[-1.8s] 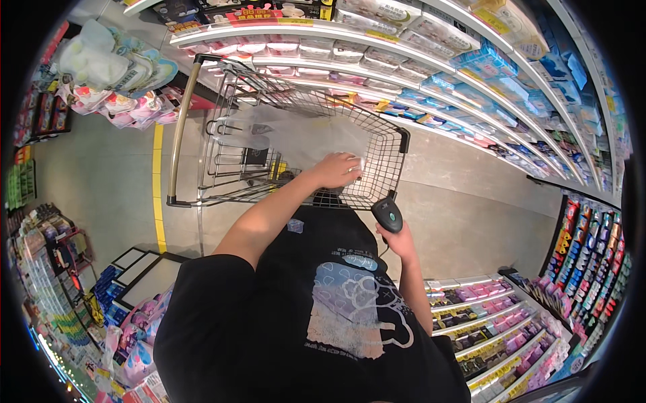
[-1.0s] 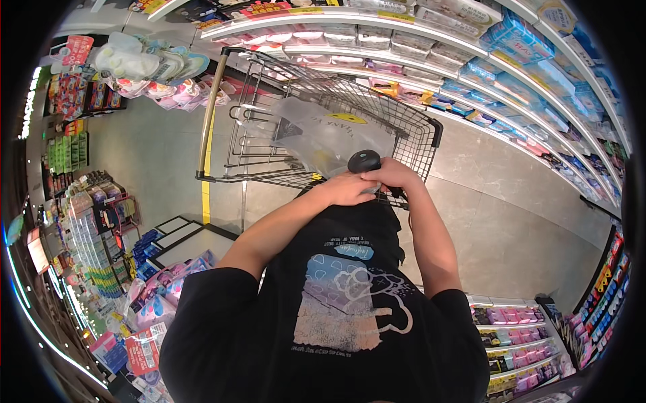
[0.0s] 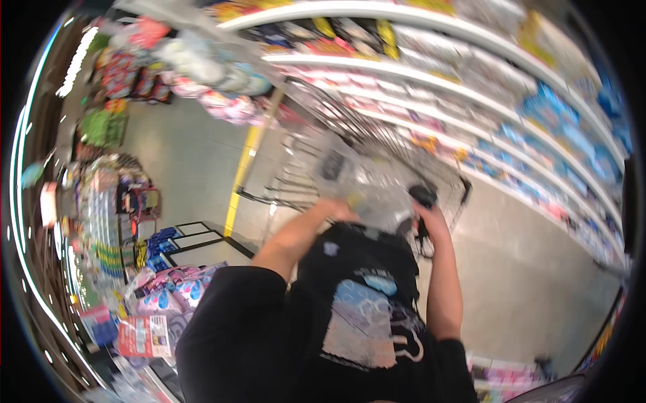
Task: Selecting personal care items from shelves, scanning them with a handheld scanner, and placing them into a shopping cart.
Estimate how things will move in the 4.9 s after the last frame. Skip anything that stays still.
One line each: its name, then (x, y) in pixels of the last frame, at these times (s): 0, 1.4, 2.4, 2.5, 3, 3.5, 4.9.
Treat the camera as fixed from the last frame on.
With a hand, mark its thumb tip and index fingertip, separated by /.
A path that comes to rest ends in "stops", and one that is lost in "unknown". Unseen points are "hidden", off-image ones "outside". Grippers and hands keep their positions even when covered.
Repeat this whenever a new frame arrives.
black handheld barcode scanner: (422, 196) (423, 182) (432, 210) (430, 220) hidden hidden (436, 226)
clear plastic bag: (365, 191) (362, 186) (366, 176) (359, 176) (347, 178) stops
left hand: (355, 218)/(344, 215) (344, 224)/(345, 220) (368, 211)/(369, 206) (364, 201)/(364, 198) (97, 257)/(97, 280) (82, 246)/(89, 295) outside
right hand: (412, 204)/(412, 202) (414, 192)/(415, 190) (422, 221)/(426, 223) (422, 228)/(426, 231) (426, 239)/(430, 238) (429, 241)/(431, 241) (426, 230)/(424, 229)

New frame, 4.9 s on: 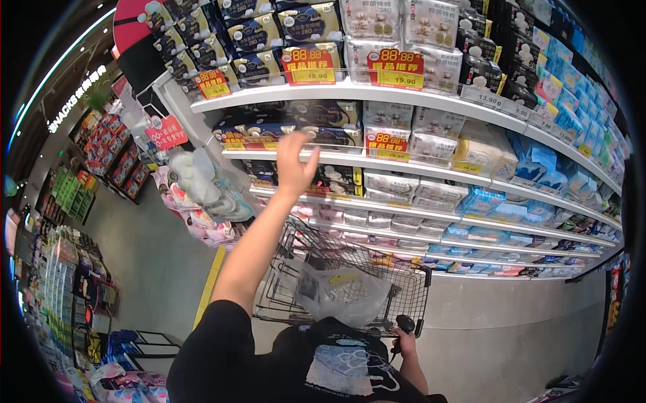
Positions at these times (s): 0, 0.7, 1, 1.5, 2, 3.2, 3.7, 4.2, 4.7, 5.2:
black handheld barcode scanner: (405, 324) (411, 329) (415, 334) (411, 310) (378, 311) (358, 321) (364, 318) (383, 330) (396, 335) (420, 334)
clear plastic bag: (341, 292) (341, 292) (341, 292) (341, 292) (341, 292) (341, 292) (341, 292) (341, 292) (340, 293) (370, 299)
navy blue sanitary pad pack: (331, 135) (327, 118) (331, 139) (328, 175) (312, 248) (321, 283) (321, 281) (346, 288) (348, 296) (348, 296)
left hand: (317, 148)/(309, 136) (315, 132)/(298, 113) (308, 153)/(305, 126) (320, 198)/(316, 181) (291, 251)/(317, 249) (304, 276)/(315, 282) (312, 278)/(320, 281) (336, 296)/(342, 280) (358, 330)/(359, 319) (360, 258)/(354, 248)
right hand: (396, 329)/(395, 329) (399, 334)/(399, 335) (405, 338)/(403, 339) (398, 318)/(399, 312) (364, 326)/(366, 316) (356, 336)/(361, 325) (361, 333)/(366, 323) (379, 343)/(384, 335) (393, 350)/(398, 341) (415, 346)/(418, 337)

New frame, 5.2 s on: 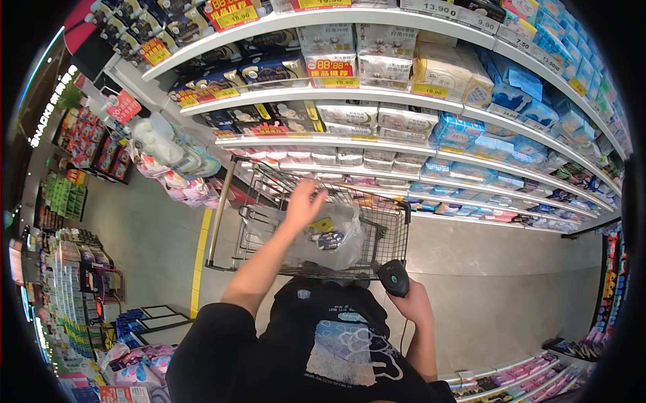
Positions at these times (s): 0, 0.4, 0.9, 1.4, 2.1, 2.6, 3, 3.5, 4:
black handheld barcode scanner: (394, 278) (398, 278) (407, 282) (405, 280) (402, 282) (396, 297) (390, 300) (391, 300) (391, 295)
white sanitary pad pack: (387, 41) (387, 41) (385, 40) (390, 53) (334, 192) (315, 223) (306, 223) (307, 228) (299, 222)
left hand: (323, 195)/(316, 185) (338, 64)/(319, 34) (387, 63)/(377, 30) (375, 75)/(390, 41) (310, 169)/(341, 160) (296, 189)/(321, 190) (292, 195)/(311, 200) (295, 201)/(311, 205) (288, 208)/(297, 206)
right hand: (388, 292)/(393, 282) (393, 292)/(398, 282) (399, 296)/(405, 288) (400, 293)/(404, 286) (392, 298)/(396, 285) (391, 310)/(395, 290) (388, 314)/(389, 295) (389, 315)/(393, 300) (391, 310)/(391, 293)

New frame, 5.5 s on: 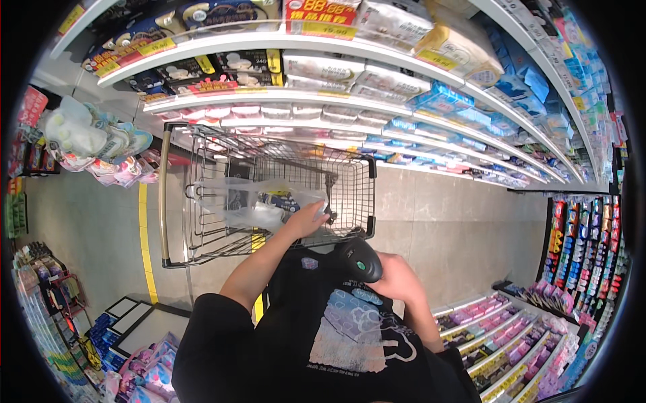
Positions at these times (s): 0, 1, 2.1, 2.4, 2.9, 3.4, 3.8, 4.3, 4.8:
black handheld barcode scanner: (359, 262) (449, 241) (450, 248) (449, 251) (448, 251) (446, 245) (452, 245) (451, 235) (450, 237)
clear plastic bag: (268, 204) (368, 226) stops
cream yellow sanitary pad pack: hidden (456, 22) (431, 11) (438, 13) (451, 26) (380, 141) (359, 179) (360, 176) (351, 179)
left hand: (328, 217)/(321, 202) (442, 63)/(443, 33) (443, 0)/outside (438, 10)/outside (425, 31)/(450, 14) (351, 139)/(378, 128) (331, 167)/(355, 163) (336, 173)/(354, 157) (328, 175)/(344, 164)
right hand: (364, 277)/(366, 262) (449, 257)/(448, 242) (446, 262)/(447, 251) (444, 264)/(445, 253) (443, 265)/(443, 253) (442, 260)/(442, 246) (444, 263)/(445, 250) (444, 253)/(444, 252) (442, 255)/(441, 253)

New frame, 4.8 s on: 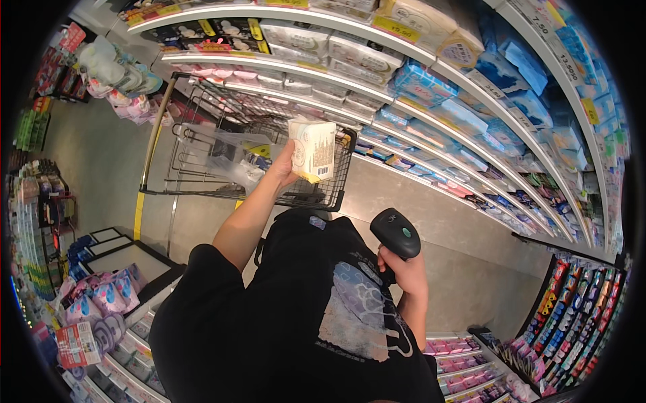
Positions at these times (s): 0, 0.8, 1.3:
black handheld barcode scanner: (396, 234) (382, 234) (379, 244)
clear plastic bag: (234, 156) (247, 157) (251, 153)
cream yellow sanitary pad pack: (313, 150) (275, 152) (275, 152)
left hand: (288, 139)/(314, 137) (295, 174)/(291, 170) (297, 157)/(295, 158)
right hand: (380, 250)/(381, 248) (368, 249)/(370, 250) (362, 257)/(365, 260)

